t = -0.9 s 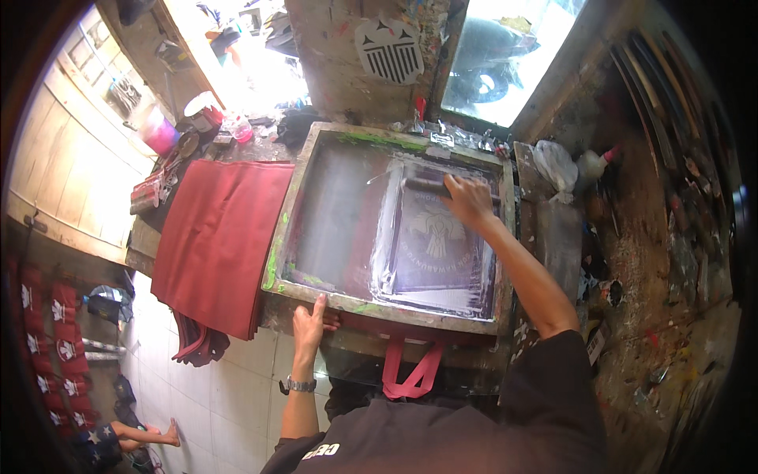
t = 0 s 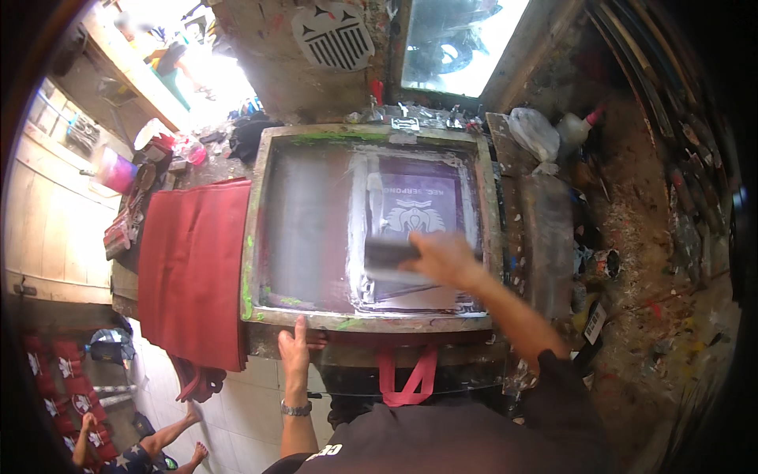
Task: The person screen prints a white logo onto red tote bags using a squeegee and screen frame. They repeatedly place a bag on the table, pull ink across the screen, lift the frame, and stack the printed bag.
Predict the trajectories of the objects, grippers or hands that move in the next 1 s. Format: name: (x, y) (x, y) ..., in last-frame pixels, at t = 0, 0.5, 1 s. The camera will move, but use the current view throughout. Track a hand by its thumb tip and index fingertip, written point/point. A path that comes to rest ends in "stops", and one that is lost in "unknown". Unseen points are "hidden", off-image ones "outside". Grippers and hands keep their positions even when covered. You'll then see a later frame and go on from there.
dark wooden squeegee: (422, 255) (421, 231) (422, 300)
left hand: (299, 315)/(301, 332) (297, 320)/(300, 336) (275, 315)/(288, 321)
right hand: (399, 262)/(417, 245) (404, 240)/(416, 227) (405, 306)/(419, 285)

